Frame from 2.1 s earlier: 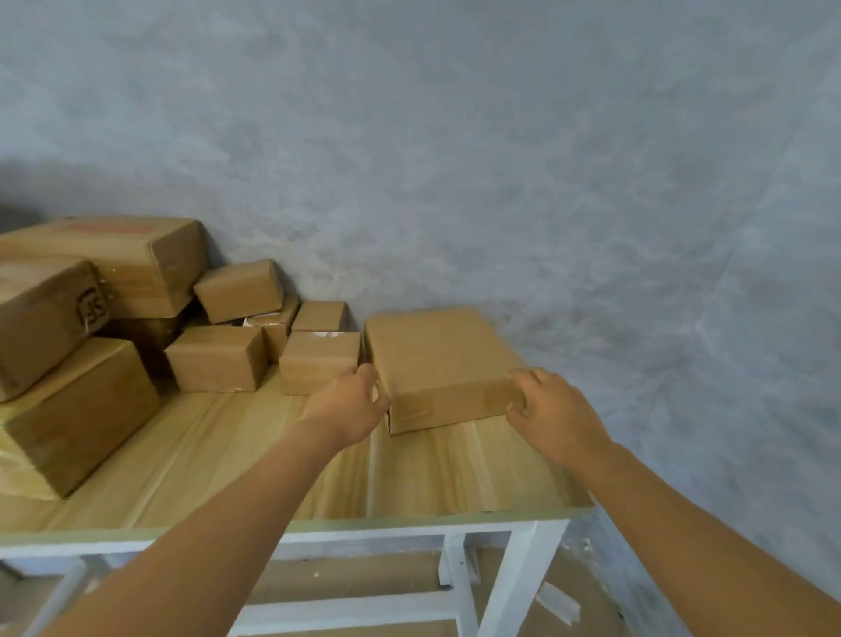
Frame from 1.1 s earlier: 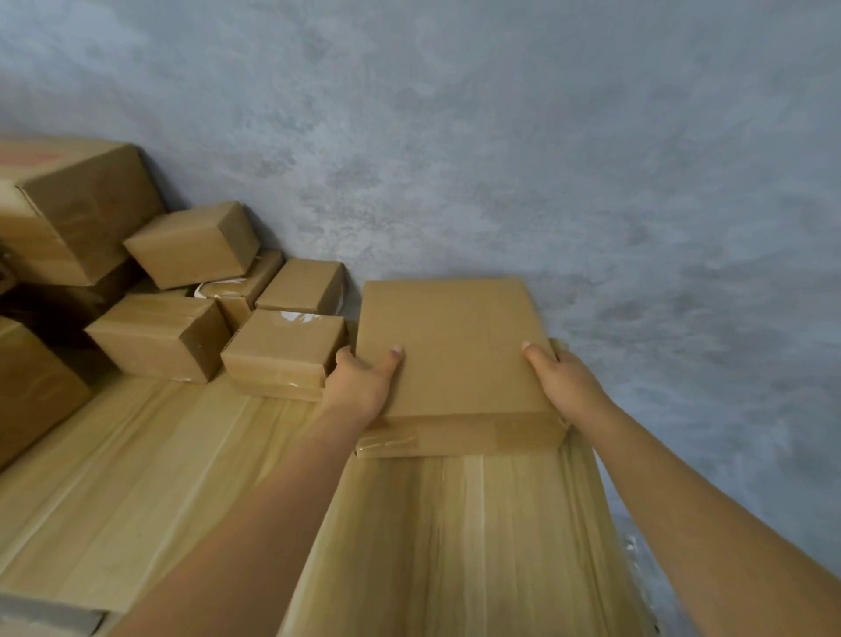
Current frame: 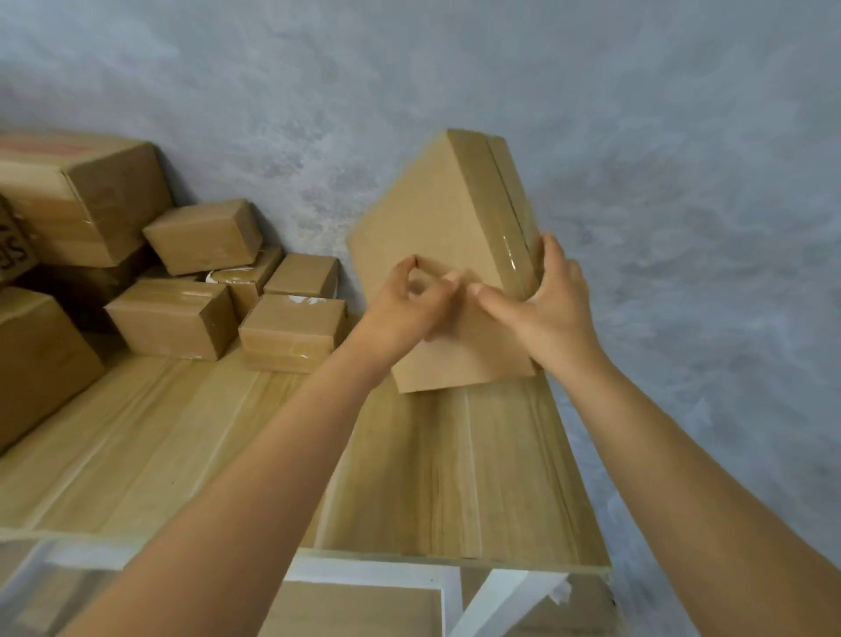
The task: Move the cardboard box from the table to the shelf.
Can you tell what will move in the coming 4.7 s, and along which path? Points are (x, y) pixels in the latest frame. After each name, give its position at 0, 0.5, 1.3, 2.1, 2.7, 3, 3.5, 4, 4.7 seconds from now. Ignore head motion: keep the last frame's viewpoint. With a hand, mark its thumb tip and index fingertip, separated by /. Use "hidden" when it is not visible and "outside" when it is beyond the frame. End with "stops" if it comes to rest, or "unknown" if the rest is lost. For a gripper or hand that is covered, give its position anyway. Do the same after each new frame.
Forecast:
flat cardboard box with 处理中 sticker: (447, 250) (345, 274) (376, 298) (390, 331) (426, 347) (439, 334) (461, 382) outside hidden
left hand: (454, 272)/(417, 254) (367, 250)/(269, 218) (268, 243)/(274, 265) (299, 266)/(280, 259) (347, 299)/(347, 295) (365, 289)/(364, 289) (373, 314)/(384, 312) outside/(522, 614) unknown
right hand: (465, 287)/(534, 238) (364, 325)/(353, 302) (474, 318)/(448, 323) (510, 323)/(527, 329) (515, 322)/(497, 328) (529, 310)/(512, 320) (590, 380)/(577, 384) unknown

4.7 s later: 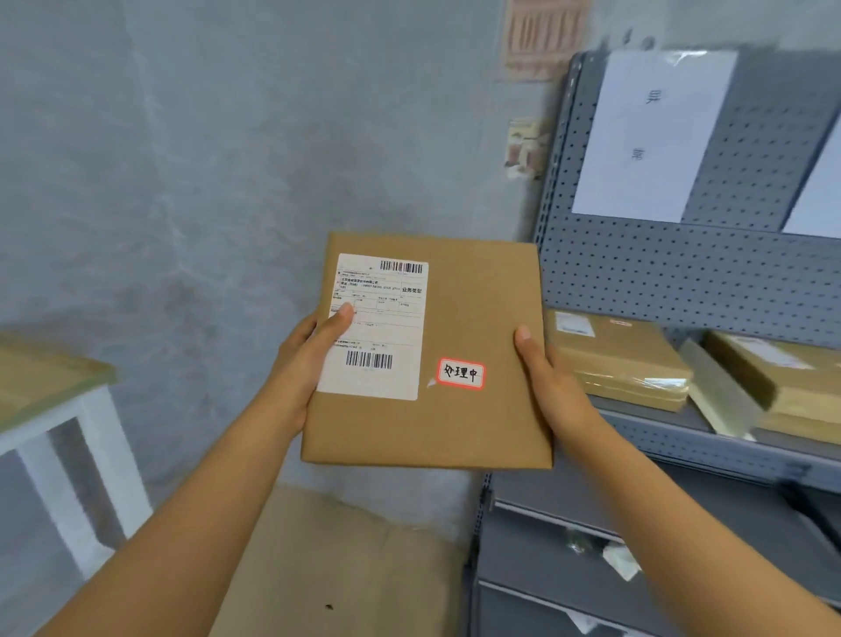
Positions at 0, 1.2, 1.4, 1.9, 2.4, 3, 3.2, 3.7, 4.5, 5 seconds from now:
flat cardboard box with 处理中 sticker: (430, 352) outside outside outside outside outside outside outside hidden hidden
left hand: (353, 311)/(357, 310) outside outside outside outside outside outside outside outside (775, 554)/(723, 528)
right hand: (519, 325)/(514, 339) outside outside outside outside outside outside outside outside (755, 440)/(706, 414)

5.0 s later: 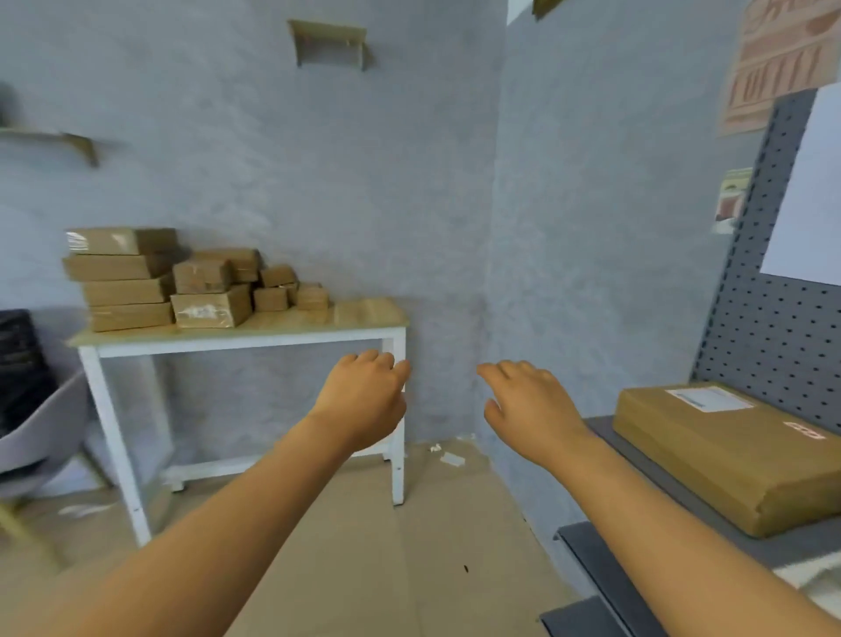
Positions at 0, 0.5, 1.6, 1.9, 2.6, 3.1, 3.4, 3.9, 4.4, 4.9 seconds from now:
flat cardboard box with 待处理 sticker: (121, 240) (121, 240) (121, 240) (121, 240) (121, 240) (121, 240) (120, 243) (112, 239) (102, 220) (72, 194)
left hand: (398, 386)/(397, 373) (293, 330)/(289, 324) (124, 288)/(121, 283) (107, 280)/(102, 279) (59, 257)/(57, 253) (68, 219)/(62, 216) (93, 227)/(89, 235) (83, 225)/(85, 235) (64, 219)/(60, 218) (74, 195)/(79, 204)
right hand: (495, 393)/(480, 366) (361, 326)/(352, 315) (176, 287)/(168, 281) (153, 279)/(147, 274) (137, 258)/(134, 253) (132, 220)/(153, 224) (121, 227)/(150, 236) (110, 226)/(133, 239) (106, 215)/(124, 225) (67, 211)/(90, 196)

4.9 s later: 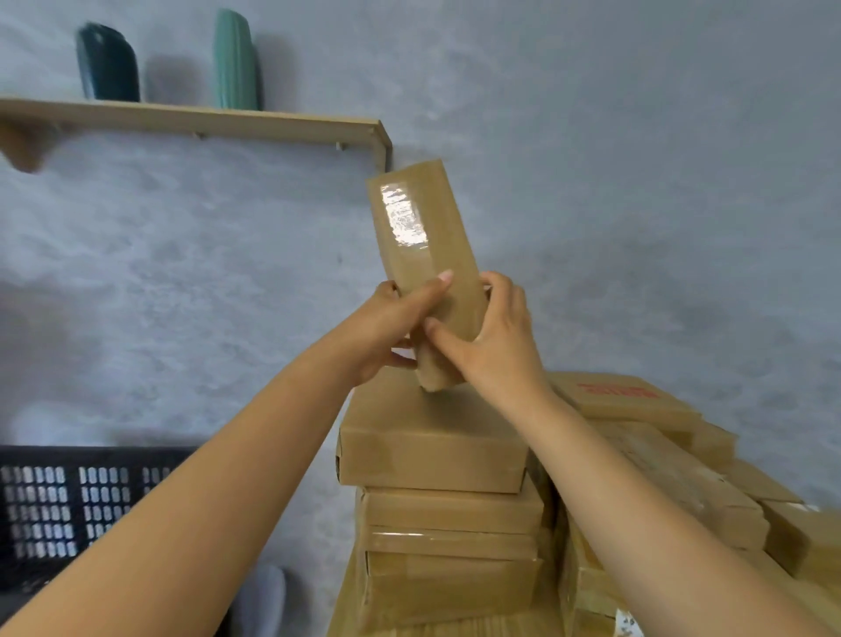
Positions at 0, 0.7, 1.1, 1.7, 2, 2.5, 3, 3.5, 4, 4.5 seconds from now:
flat cardboard box with 待处理 sticker: (427, 263) (393, 309) (415, 294) (402, 264) (390, 269) (404, 304) (417, 311) (434, 353) (474, 439) (541, 604)
left hand: (452, 272)/(424, 290) (337, 294)/(345, 309) (332, 295)/(348, 301) (405, 311)/(368, 314) (336, 278)/(326, 282) (325, 269)/(330, 263) (352, 298)/(338, 273) (358, 332)/(352, 319) (386, 422)/(374, 402) (418, 561)/(415, 511)
right hand: (423, 319)/(476, 272) (469, 349)/(498, 356) (495, 333)/(490, 347) (451, 321)/(435, 344) (468, 338)/(490, 347) (463, 333)/(498, 313) (481, 334)/(518, 295) (516, 359)/(532, 331) (574, 470)/(587, 419) outside

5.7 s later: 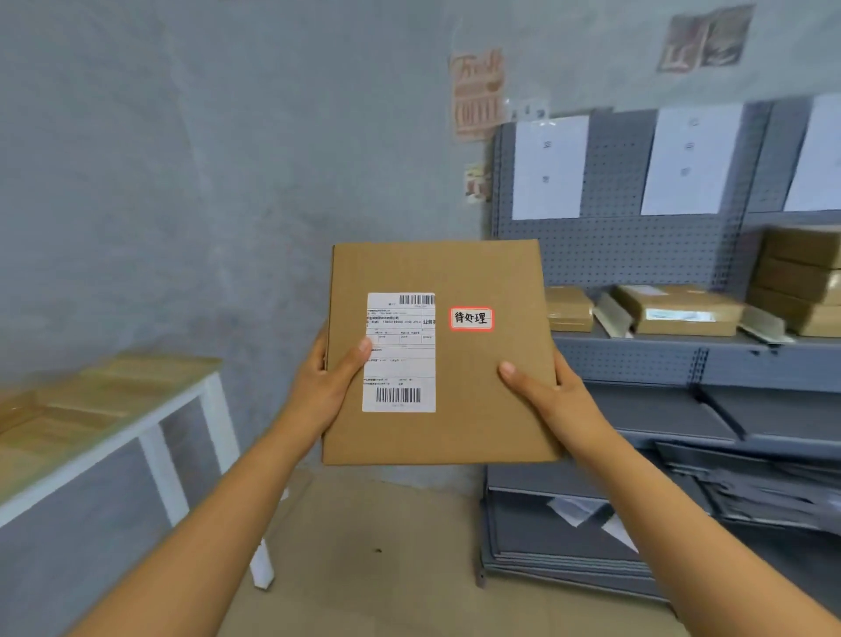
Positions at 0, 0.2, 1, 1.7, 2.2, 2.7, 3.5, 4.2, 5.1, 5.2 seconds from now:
flat cardboard box with 待处理 sticker: (440, 353) (524, 331) (750, 270) outside outside outside outside outside outside outside
left hand: (368, 342)/(356, 322) (459, 321)/(446, 303) (682, 264)/(659, 260) outside/(840, 218) outside outside outside outside outside outside
right hand: (503, 365)/(520, 330) (579, 345)/(592, 321) (799, 286)/(812, 271) outside outside outside outside outside outside outside

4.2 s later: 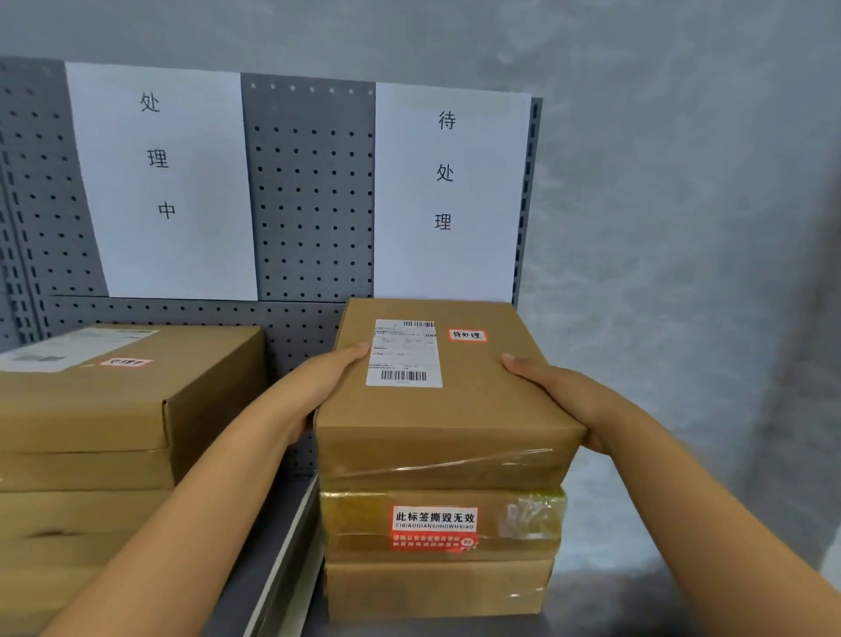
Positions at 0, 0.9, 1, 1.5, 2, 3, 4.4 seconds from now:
flat cardboard box with 待处理 sticker: (444, 387) (435, 414) (435, 414) hidden hidden hidden hidden
left hand: (372, 343)/(378, 366) (310, 345)/(311, 338) (240, 385)/(244, 371) unknown
right hand: (502, 354)/(497, 379) (402, 343)/(388, 310) (307, 381)/(281, 346) outside unknown

